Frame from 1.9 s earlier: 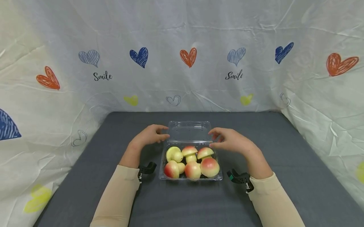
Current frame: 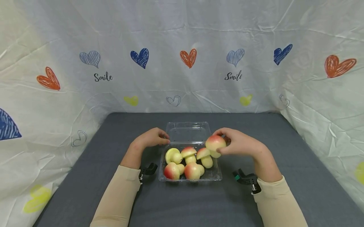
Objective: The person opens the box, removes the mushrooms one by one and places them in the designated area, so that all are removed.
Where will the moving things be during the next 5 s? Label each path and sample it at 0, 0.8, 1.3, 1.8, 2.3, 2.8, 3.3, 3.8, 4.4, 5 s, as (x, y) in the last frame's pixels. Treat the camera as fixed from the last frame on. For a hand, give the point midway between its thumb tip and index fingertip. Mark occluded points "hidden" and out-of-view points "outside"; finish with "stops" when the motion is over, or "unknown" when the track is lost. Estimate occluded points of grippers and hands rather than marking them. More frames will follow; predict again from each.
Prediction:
red-capped yellow toy mushroom: (216, 145) (226, 137) (223, 142) (222, 143) stops
right hand: (215, 145) (225, 132) (221, 136) (220, 136) (220, 134) (214, 132) (202, 148) (204, 154) (204, 156) (204, 151)

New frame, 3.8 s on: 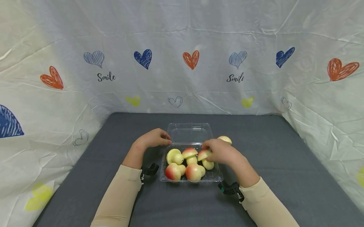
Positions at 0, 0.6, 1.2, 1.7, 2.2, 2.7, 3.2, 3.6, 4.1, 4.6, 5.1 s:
red-capped yellow toy mushroom: (206, 159) (207, 159) (206, 156) (210, 151) (219, 143) (231, 140) (238, 139) (241, 142) (240, 145) (239, 146) (246, 148)
right hand: (205, 155) (205, 156) (205, 152) (210, 146) (219, 139) (231, 135) (239, 133) (244, 135) (242, 139) (241, 141) (239, 137)

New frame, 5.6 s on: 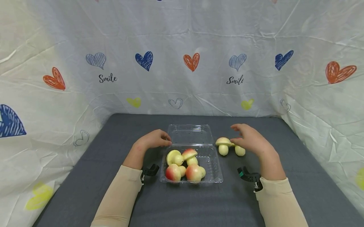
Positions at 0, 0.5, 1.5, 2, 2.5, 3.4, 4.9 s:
red-capped yellow toy mushroom: (191, 157) (191, 157) (191, 157) (190, 157) (191, 156) (198, 150) (239, 137)
right hand: (229, 134) (215, 139) (190, 155) (189, 156) (189, 155) (196, 148) (238, 132)

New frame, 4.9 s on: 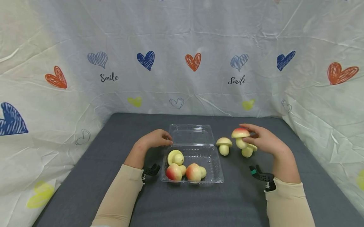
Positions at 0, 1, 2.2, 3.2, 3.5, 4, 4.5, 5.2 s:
red-capped yellow toy mushroom: (241, 137) (261, 143) (253, 147) stops
right hand: (240, 132) (261, 140) (254, 144) (244, 131) (233, 131) (216, 142) (198, 167) (191, 174)

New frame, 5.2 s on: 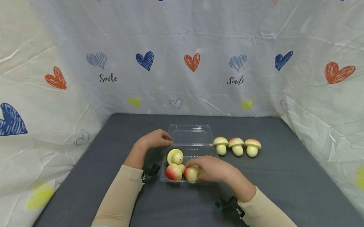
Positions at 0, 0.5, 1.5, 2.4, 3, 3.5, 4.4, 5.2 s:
red-capped yellow toy mushroom: (193, 173) (193, 173) (201, 161) (219, 149) (227, 157) (224, 161) stops
right hand: (191, 174) (192, 174) (199, 157) (215, 146) (225, 153) (223, 158) (222, 151) (189, 162)

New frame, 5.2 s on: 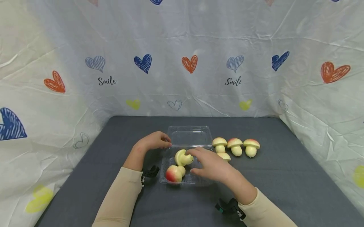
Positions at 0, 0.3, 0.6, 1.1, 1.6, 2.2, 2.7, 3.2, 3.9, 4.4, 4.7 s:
red-capped yellow toy mushroom: (175, 173) (175, 173) (175, 175) (178, 174) (180, 170) (194, 159) (212, 152) (230, 155) (239, 161) stops
right hand: (187, 163) (178, 171) (174, 175) (176, 175) (180, 169) (191, 159) (209, 153) (228, 154) (238, 159) stops

